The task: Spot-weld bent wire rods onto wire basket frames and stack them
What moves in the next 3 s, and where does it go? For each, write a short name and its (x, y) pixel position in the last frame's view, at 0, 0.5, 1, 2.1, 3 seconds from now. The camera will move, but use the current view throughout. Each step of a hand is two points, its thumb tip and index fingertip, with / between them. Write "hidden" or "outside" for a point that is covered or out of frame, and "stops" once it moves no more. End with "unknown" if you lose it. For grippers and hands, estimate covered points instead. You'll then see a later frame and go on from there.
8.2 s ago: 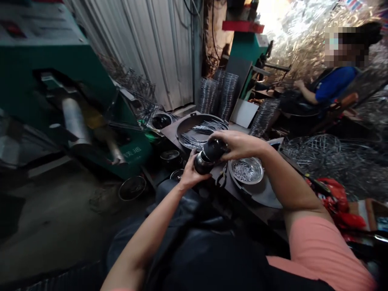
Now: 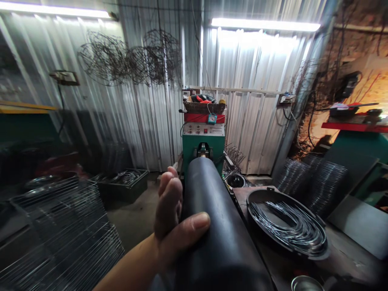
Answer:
black thermos bottle: (215, 226) (216, 231) hidden (267, 284) (267, 282)
black thermos lid: hidden hidden outside (284, 269) (281, 268)
left hand: (202, 233)/(204, 223) (212, 247)/(203, 225) unknown

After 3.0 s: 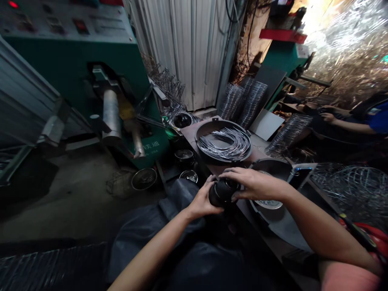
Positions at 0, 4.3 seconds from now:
left hand: (223, 211)/(220, 182) (105, 189)/(135, 177)
right hand: (235, 197)/(219, 178) (261, 169)/(261, 155)

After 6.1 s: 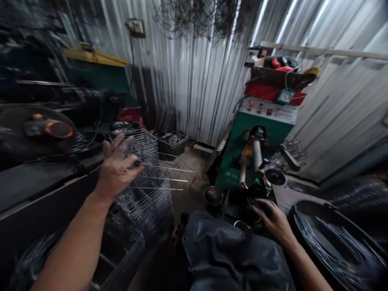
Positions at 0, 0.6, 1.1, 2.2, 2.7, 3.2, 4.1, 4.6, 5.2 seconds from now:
rectangular wire grid frame: (159, 174) (245, 209) (240, 207) hidden hidden (241, 220) (239, 217) (238, 217) (239, 220)
bent wire rods: hidden hidden hidden hidden hidden hidden hidden (344, 223) (332, 253)
left hand: (146, 165)/(140, 167) (238, 189)/(235, 177) (248, 215)/(240, 210) unknown
right hand: (256, 210)/(255, 202) (258, 219)/(254, 225) (247, 222)/(245, 226) outside outside (333, 266)/(331, 257) (323, 250)/(321, 248) (353, 244)/(343, 235) (334, 267)/(331, 264)

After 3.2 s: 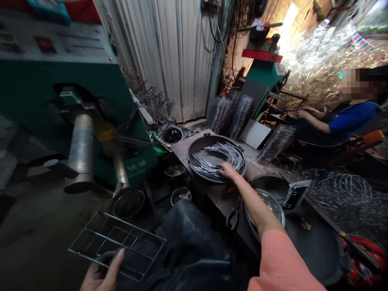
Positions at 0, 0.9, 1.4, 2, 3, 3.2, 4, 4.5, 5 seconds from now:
rectangular wire grid frame: (118, 246) (113, 245) (111, 246) (111, 253) (111, 253) (118, 255) (79, 252) (86, 244) (55, 242)
bent wire rods: hidden hidden (212, 140) (216, 164) (235, 115) (230, 123) (137, 230) (114, 254) (146, 183)
left hand: (125, 249)/(120, 251) (116, 249)/(113, 249) (117, 248)/(110, 251) (118, 256)/(112, 256) (112, 257)/(110, 252) (114, 260)/(114, 253) (68, 247)/(64, 248) (79, 246)/(74, 243) (48, 249)/(43, 228)
right hand: (219, 171)/(217, 166) (212, 167)/(211, 166) (219, 150)/(215, 148) (219, 172)/(218, 170) (234, 112)/(233, 112) (242, 122)/(235, 122) (155, 221)/(158, 216) (133, 245)/(133, 244) (152, 179)/(159, 176)

